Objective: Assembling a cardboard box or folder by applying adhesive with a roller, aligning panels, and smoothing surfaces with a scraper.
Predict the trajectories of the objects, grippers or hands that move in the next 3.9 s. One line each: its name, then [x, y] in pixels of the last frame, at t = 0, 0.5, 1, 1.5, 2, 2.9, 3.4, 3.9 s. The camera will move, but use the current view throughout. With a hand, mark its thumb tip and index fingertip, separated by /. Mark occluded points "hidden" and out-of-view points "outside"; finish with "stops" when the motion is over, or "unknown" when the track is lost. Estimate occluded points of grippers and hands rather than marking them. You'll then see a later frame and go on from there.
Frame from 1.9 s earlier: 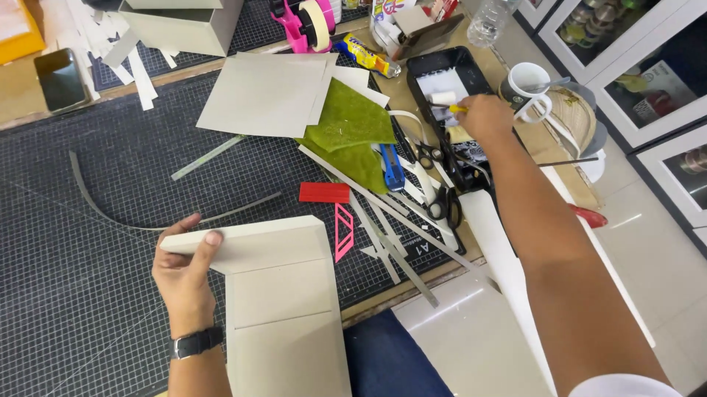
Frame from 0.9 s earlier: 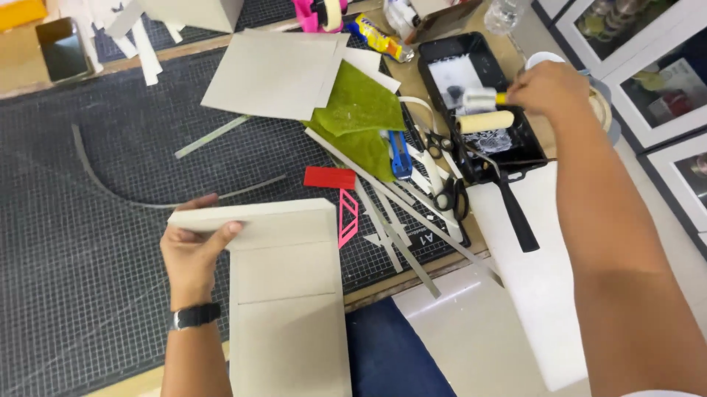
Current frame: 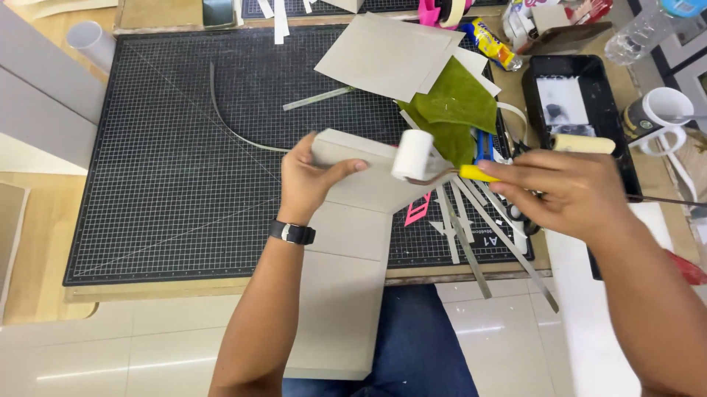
grey three-panel cardboard cover: [342, 234] [333, 239] [333, 243] [337, 245] [335, 249] [325, 260] stops
small white roller with yellow handle: [458, 171] [459, 182] [500, 197] [531, 205] [449, 210] [444, 192] [449, 188] [456, 210]
left hand: [363, 165]/[343, 150] [367, 181]/[331, 175] [357, 188]/[325, 174] [353, 184]/[316, 176] [371, 193]/[343, 173] [386, 212]/[365, 179] [384, 211]/[363, 179] [381, 209]/[356, 174]
right hand: [498, 181]/[483, 168] [497, 195]/[485, 176] [535, 210]/[526, 190] [564, 224]/[560, 201] [485, 224]/[478, 205] [481, 208]/[476, 185] [479, 207]/[483, 182] [486, 231]/[486, 205]

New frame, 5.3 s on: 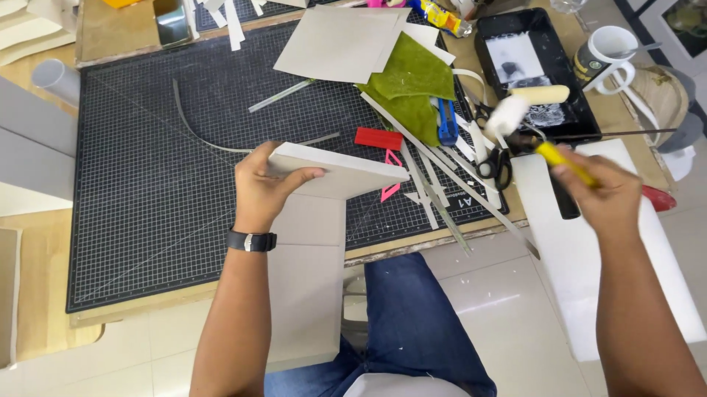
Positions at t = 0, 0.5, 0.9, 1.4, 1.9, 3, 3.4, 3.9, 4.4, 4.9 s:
grey three-panel cardboard cover: [309, 223] [306, 197] [330, 210] [272, 201] [238, 194] [244, 200] [241, 201] [241, 207] [238, 217] [239, 210]
small white roller with yellow handle: [540, 143] [563, 128] [540, 147] stops
red plastic scraper: [378, 139] [378, 139] [378, 139] [378, 139] [378, 139] [380, 121] [319, 165] [242, 235] [429, 174] [423, 195]
left hand: [318, 175]/[287, 150] [314, 134]/[304, 93] [375, 162]/[325, 104] [277, 219]/[284, 227] [221, 195]/[222, 205] [254, 230]/[263, 240] [259, 232]/[266, 240] [287, 236]/[276, 227] [233, 241]/[232, 246] [251, 245]/[233, 249]
right hand: [556, 172]/[565, 147] [541, 163]/[565, 126] [383, 198]/[397, 175] [329, 168]/[357, 121] [276, 141]/[283, 147] [383, 134]/[386, 111] [328, 177]/[320, 151] [256, 251]/[243, 224] [429, 184]/[438, 164] [322, 200]/[316, 197]

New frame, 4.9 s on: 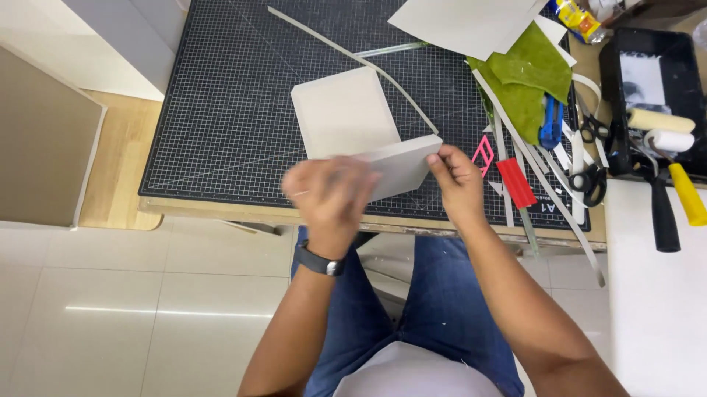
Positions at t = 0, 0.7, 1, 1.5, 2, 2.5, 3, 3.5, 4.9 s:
grey three-panel cardboard cover: [360, 139] [361, 140] [359, 143] [361, 149] [353, 155] [342, 161] [343, 158] [351, 150] [307, 171]
left hand: [372, 174]/[362, 171] [433, 168]/[421, 164] [430, 170]/[420, 167] [393, 176]/[385, 170] [363, 183]/[356, 175] [329, 188]/[322, 182] [318, 182]/[318, 178] [312, 184]/[317, 183] [341, 217]/[354, 194]
right hand: [433, 156]/[426, 152] [438, 170]/[444, 147] [435, 168]/[436, 163] [432, 165]/[428, 162] [404, 170]/[405, 170] [371, 174]/[377, 172] [353, 177]/[361, 172] [420, 155]/[422, 150] [514, 175]/[532, 170]

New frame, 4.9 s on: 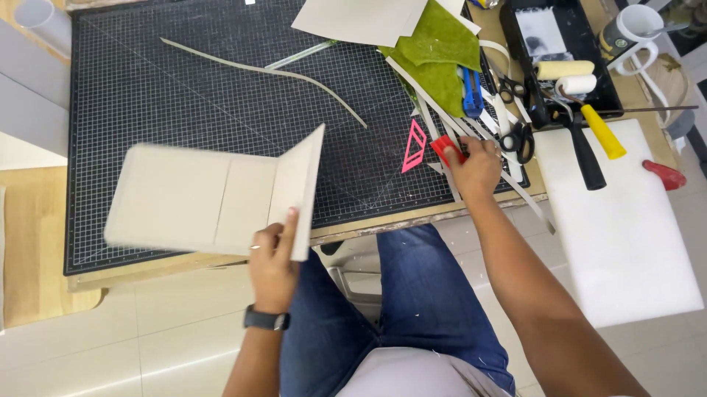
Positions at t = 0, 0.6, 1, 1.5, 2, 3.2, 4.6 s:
grey three-panel cardboard cover: [237, 202] [246, 203] [239, 225] [240, 226] [244, 228] stops
red plastic scraper: [446, 150] [376, 127] [319, 127] [306, 133] [337, 116] [345, 195] [364, 144]
left hand: [288, 238]/[293, 213] [338, 167]/[324, 141] [326, 183]/[311, 158] [327, 185]/[310, 160] [326, 183]/[311, 161] [321, 181]/[309, 162] [321, 187]/[308, 168]
right hand: [448, 150]/[463, 141] [375, 140]/[378, 128] [328, 143]/[326, 130] [315, 147]/[313, 137] [343, 127]/[343, 118] [354, 208]/[347, 196] [366, 151]/[368, 135]

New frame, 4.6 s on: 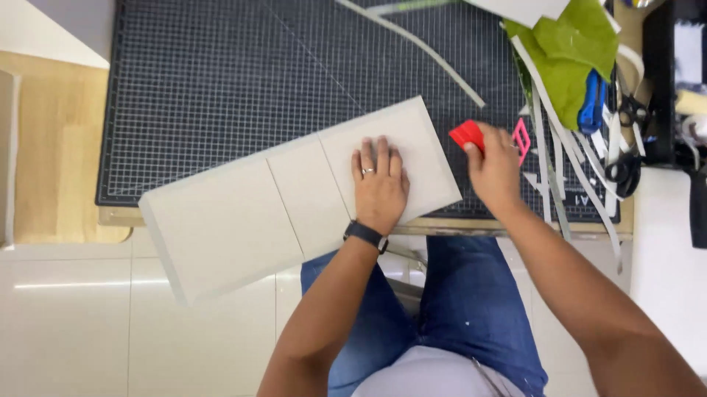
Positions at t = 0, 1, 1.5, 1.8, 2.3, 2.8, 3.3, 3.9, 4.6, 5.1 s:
red plastic scraper: [467, 136] [450, 159] [447, 171] [441, 185] [428, 113] [420, 113] [414, 94] [432, 162] [424, 129] [437, 172]
right hand: [468, 144]/[476, 126] [457, 166]/[449, 149] [453, 183]/[447, 165] [452, 193]/[441, 176] [438, 116]/[430, 104] [431, 117]/[425, 107] [422, 96]/[418, 85] [443, 152]/[434, 148] [438, 128]/[428, 123] [452, 172]/[444, 167]

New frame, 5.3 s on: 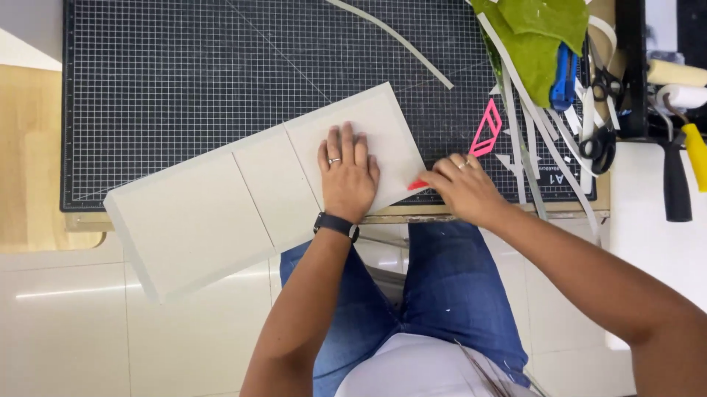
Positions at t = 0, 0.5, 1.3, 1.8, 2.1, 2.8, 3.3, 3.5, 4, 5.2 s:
grey three-panel cardboard cover: [278, 185] [275, 184] [278, 185] [278, 186] [278, 181] [294, 239] [335, 241] [342, 240] [341, 236] [351, 242]
red plastic scraper: [419, 183] [418, 184] [419, 173] [403, 133] [380, 62] [507, 140] [522, 189] [521, 160] [497, 166] [361, 259]
left hand: [374, 159]/[361, 136] [372, 159]/[360, 136] [374, 158]/[362, 135] [374, 159]/[362, 136] [373, 158]/[361, 135] [390, 282]/[405, 261] [299, 296]/[278, 322] [291, 278]/[285, 288] [285, 269]/[285, 273] [321, 251]/[316, 247]
right hand: [431, 183]/[422, 177] [429, 185]/[422, 179] [429, 177]/[420, 168] [413, 134]/[407, 127] [395, 68]/[384, 55] [507, 153]/[515, 136] [548, 198]/[527, 179] [524, 179]/[542, 159] [483, 188]/[501, 178] [406, 231]/[387, 254]

